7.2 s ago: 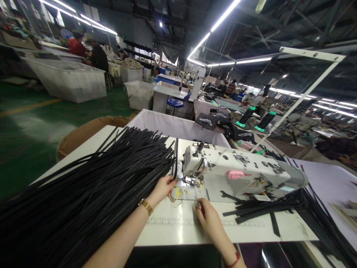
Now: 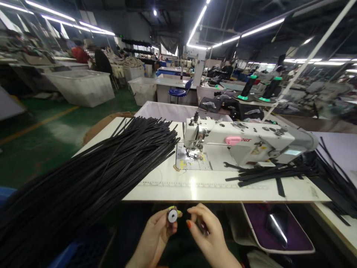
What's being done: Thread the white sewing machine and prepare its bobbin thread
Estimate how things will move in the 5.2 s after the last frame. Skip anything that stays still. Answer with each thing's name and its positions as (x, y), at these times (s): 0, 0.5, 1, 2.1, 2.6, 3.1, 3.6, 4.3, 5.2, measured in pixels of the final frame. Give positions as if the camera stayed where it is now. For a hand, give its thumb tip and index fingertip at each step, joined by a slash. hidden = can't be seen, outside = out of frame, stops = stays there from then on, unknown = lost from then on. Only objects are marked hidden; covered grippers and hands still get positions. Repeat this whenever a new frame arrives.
pink thread snips: (202, 226) (203, 240) (210, 237) (216, 215) (209, 239) (215, 228) (213, 231) (211, 235) (209, 237)
metal bobbin case with bobbin: (172, 216) (187, 224) (197, 223) (204, 203) (195, 212) (196, 220) (201, 225) (200, 234) (200, 237)
left hand: (171, 212)/(174, 210) (183, 222)/(189, 215) (179, 226)/(190, 219) unknown
right hand: (190, 221)/(187, 213) (186, 231)/(186, 214) (200, 233)/(198, 214) (206, 210)/(202, 195) (201, 219)/(201, 207) (225, 225)/(215, 221) (223, 230)/(216, 226) (220, 230)/(214, 230) (218, 231)/(210, 226)

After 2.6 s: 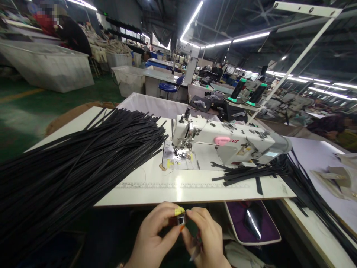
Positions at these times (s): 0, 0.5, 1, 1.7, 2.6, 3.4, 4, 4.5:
pink thread snips: (196, 249) (204, 239) (202, 243) (199, 247) (198, 251) stops
metal bobbin case with bobbin: (181, 219) (183, 229) (188, 235) (188, 248) (188, 252) (187, 250) (185, 254) (184, 253)
left hand: (177, 223)/(181, 215) (168, 235)/(180, 229) (174, 246)/(185, 237) (178, 250)/(188, 240) (182, 253)/(192, 248) (179, 252)/(190, 248) (179, 256)/(187, 254) (175, 254)/(185, 250)
right hand: (188, 226)/(189, 212) (215, 235)/(204, 230) (212, 241)/(205, 236) (210, 241)/(203, 241) (208, 243)/(199, 237) (207, 239)/(198, 235) (204, 241)/(193, 236) (205, 241)/(194, 237)

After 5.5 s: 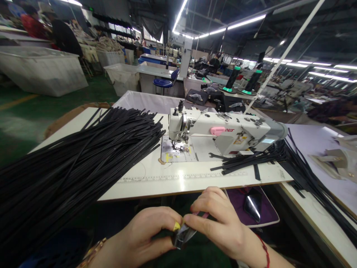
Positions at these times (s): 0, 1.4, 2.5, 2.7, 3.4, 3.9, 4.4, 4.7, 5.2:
pink thread snips: (191, 229) (191, 230) (188, 232) (187, 232) (186, 230) (190, 221) (186, 222) stops
metal bobbin case with bobbin: (179, 238) (177, 242) (177, 244) (177, 243) (179, 238) (178, 222) (178, 221) (178, 220) (178, 218)
left hand: (177, 243)/(181, 240) (176, 247)/(179, 240) (175, 250)/(177, 241) (176, 250)/(177, 242) (175, 242)/(180, 237) (167, 227)/(175, 222) stops
right hand: (196, 222)/(185, 220) (198, 221)/(189, 219) (193, 224)/(185, 221) (193, 224)/(184, 220) (191, 224)/(182, 220) (200, 217)/(191, 212) (197, 218)/(189, 215) stops

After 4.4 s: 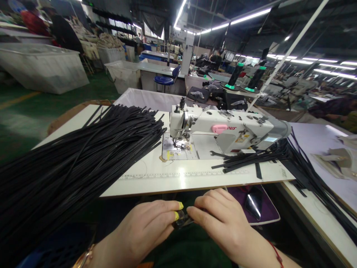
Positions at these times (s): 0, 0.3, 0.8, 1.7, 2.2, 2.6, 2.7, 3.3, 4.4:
pink thread snips: (188, 219) (188, 219) (187, 218) (191, 219) (184, 202) (178, 203) (177, 203) (177, 210) (175, 219)
metal bobbin case with bobbin: (180, 218) (180, 217) (180, 215) (176, 212) (156, 215) (150, 223) (149, 224) (150, 223) (163, 210)
left hand: (170, 222)/(179, 219) (169, 221)/(179, 219) (168, 222)/(179, 218) (165, 221)/(174, 215) (151, 216)/(153, 211) (151, 226)/(155, 213) (150, 226)/(154, 213) (151, 226)/(158, 209) (147, 229)/(161, 221)
right hand: (199, 215)/(190, 212) (199, 217)/(190, 214) (197, 215)/(188, 212) (197, 216)/(191, 213) (188, 206)/(181, 201) (181, 209)/(177, 205) (180, 208)/(177, 204) (186, 207)/(179, 209) (184, 223)/(178, 217)

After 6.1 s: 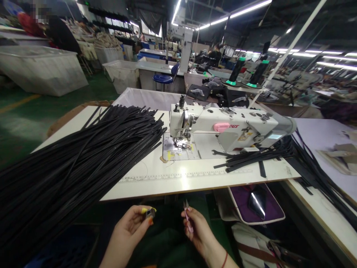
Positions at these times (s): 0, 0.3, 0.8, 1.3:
pink thread snips: (188, 218) (186, 219) (182, 210) hidden
metal bobbin case with bobbin: (151, 214) (150, 217) (162, 209) (180, 188)
left hand: (152, 217)/(149, 213) (155, 219)/(150, 216) (166, 210)/(162, 208) (179, 189)/(177, 189)
right hand: (186, 208)/(186, 212) (188, 212)/(186, 216) (179, 214)/(175, 205) (234, 230)/(228, 231)

